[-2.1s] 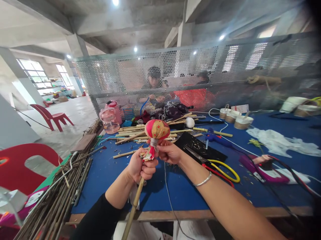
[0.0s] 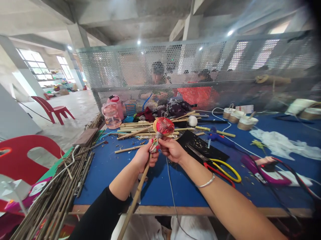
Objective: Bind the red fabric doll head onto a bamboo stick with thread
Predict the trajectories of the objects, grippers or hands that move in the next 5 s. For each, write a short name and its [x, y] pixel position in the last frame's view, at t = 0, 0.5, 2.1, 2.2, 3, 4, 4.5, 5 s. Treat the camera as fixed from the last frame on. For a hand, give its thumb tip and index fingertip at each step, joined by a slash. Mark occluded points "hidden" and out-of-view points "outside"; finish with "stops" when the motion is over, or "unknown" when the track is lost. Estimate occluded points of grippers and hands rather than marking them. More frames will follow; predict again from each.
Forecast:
grey thread: [171, 187] [171, 186] [174, 185] [179, 183] [178, 187] [181, 183] [180, 184] [183, 181]

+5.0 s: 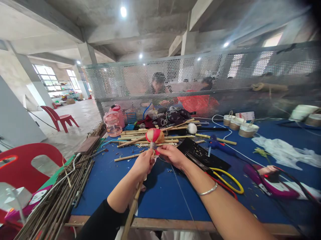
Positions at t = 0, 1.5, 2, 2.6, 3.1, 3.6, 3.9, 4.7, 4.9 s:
grey thread: [181, 190] [181, 195] [180, 197] [179, 198] [185, 200] stops
right hand: [156, 149]/[158, 153] [156, 153]/[155, 152] [155, 151]/[160, 151] [156, 154]/[153, 152] [155, 153]/[157, 155] [156, 153]/[160, 153] [157, 160]/[153, 156] [155, 153]/[154, 152] [154, 151]/[156, 153]

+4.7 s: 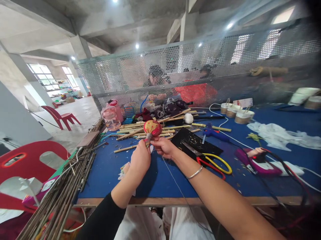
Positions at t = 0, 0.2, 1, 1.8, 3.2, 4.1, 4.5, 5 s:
grey thread: [175, 181] [175, 181] [173, 177] [167, 175] [169, 170] [165, 179] [163, 173] [165, 176]
left hand: [148, 145]/[145, 142] [144, 144]/[144, 145] [151, 137]/[154, 146] [144, 139]/[145, 150] [149, 131]/[150, 143] [152, 126]/[148, 117] [150, 138]/[154, 123] [152, 134]/[151, 125]
right hand: [149, 142]/[149, 141] [148, 140]/[151, 143] [149, 140]/[152, 142] [147, 142]/[153, 143] [151, 135]/[152, 138] [144, 143]/[151, 144] stops

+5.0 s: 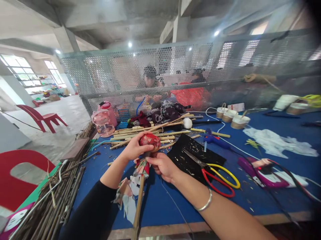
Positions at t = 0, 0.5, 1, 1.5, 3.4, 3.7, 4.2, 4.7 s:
red fabric doll head on bamboo stick: [148, 148] [154, 139] [156, 143] [149, 140] [145, 142] [151, 142] [152, 143] [144, 142]
left hand: [155, 147]/[153, 134] [151, 150]/[153, 163] [145, 147]/[154, 153] [149, 151]/[150, 160] [142, 149]/[143, 162] [148, 156]/[146, 170] unknown
right hand: [146, 158]/[150, 161] [151, 150]/[152, 152] [151, 155]/[151, 156] [152, 153]/[155, 154] [148, 154]/[155, 156] [152, 159]/[152, 157] [149, 158]/[148, 156] [149, 157]/[152, 159]

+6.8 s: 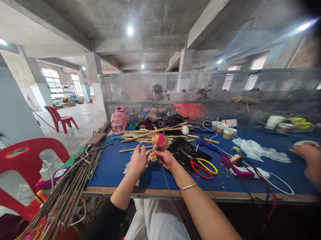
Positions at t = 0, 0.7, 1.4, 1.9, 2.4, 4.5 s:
left hand: [147, 148]/[149, 150] [152, 155]/[151, 160] [160, 158]/[156, 150] [149, 154]/[149, 158] [151, 153]/[149, 157] [155, 160]/[154, 150]

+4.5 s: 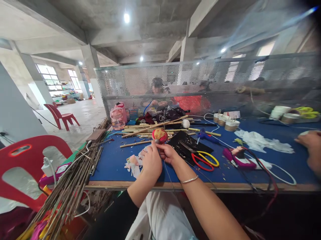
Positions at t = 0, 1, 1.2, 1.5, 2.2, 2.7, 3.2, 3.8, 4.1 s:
red fabric doll head on bamboo stick: [159, 138] [157, 141] [166, 136] [159, 138] [158, 139] [154, 136] [157, 137] stops
pile of pale fabric scraps: [134, 164] [134, 164] [141, 159] [141, 156] [117, 143] [111, 150] stops
left hand: [155, 154]/[154, 144] [150, 147]/[153, 156] [145, 148]/[146, 151] [138, 154]/[139, 153] [126, 140]/[122, 137] [152, 146]/[153, 149] [152, 146]/[152, 154] [158, 150]/[154, 146] [158, 149]/[154, 149]

